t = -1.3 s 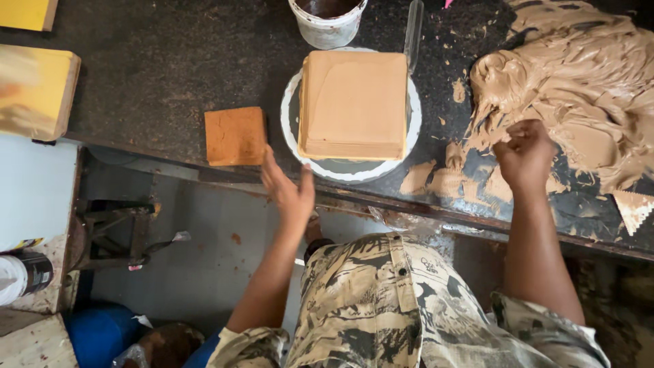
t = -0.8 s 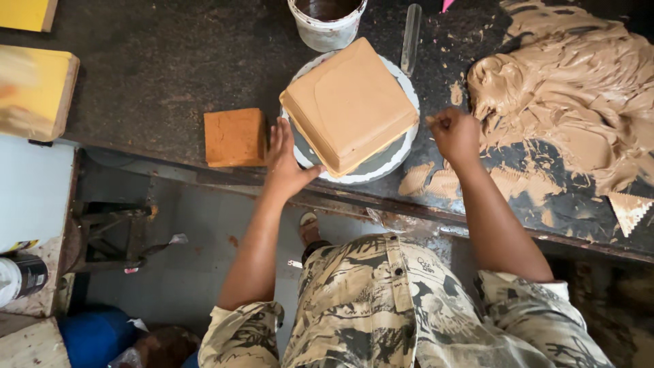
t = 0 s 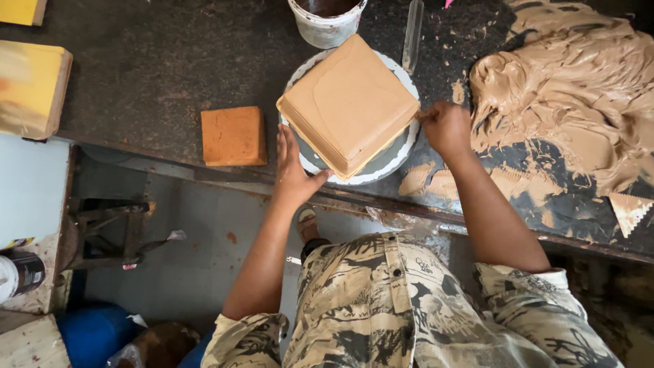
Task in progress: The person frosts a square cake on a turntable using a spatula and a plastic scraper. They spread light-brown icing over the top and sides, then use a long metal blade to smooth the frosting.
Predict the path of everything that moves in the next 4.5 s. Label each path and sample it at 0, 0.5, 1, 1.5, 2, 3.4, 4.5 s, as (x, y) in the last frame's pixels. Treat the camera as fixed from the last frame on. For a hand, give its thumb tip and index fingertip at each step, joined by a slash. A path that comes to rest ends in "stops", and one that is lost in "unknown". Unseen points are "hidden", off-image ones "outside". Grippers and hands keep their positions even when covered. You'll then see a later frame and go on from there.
square frosted cake on gold board: (348, 105) (349, 106) (347, 109) (345, 110) (337, 109) (331, 114) (326, 118)
round white-rimmed turntable: (349, 117) (349, 117) (350, 120) (348, 120) (343, 115) (338, 116) (332, 119)
left hand: (332, 173)/(282, 125) (336, 175)/(284, 132) (342, 178)/(287, 141) (345, 181)/(291, 150) (275, 162)/(241, 145) (326, 181)/(271, 144) (336, 184)/(282, 155)
right hand: (423, 116)/(427, 115) (417, 119)/(420, 119) (391, 143)/(401, 145) (363, 197)/(369, 187) (453, 163)/(471, 118) (406, 123)/(411, 126) (394, 134)/(398, 135)

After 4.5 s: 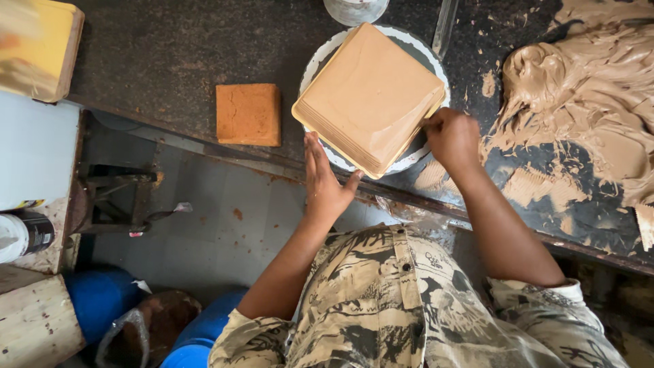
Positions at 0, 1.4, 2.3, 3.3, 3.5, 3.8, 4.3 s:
square frosted cake on gold board: (369, 99) (373, 95) (370, 108) (333, 194) stops
round white-rimmed turntable: (375, 100) (375, 94) (371, 107) (330, 192) stops
left hand: (362, 171)/(308, 136) (303, 162)/(302, 148) (324, 166)/(317, 157) (320, 218)/(313, 207) (296, 246)/(287, 235) (256, 305)/(248, 293) (235, 321)/(224, 309)
right hand: (427, 122)/(431, 124) (472, 156)/(484, 141) (429, 163)/(444, 156) (429, 171)/(466, 131) (315, 229)/(310, 189) (240, 268)/(217, 232) (212, 263)/(191, 219)

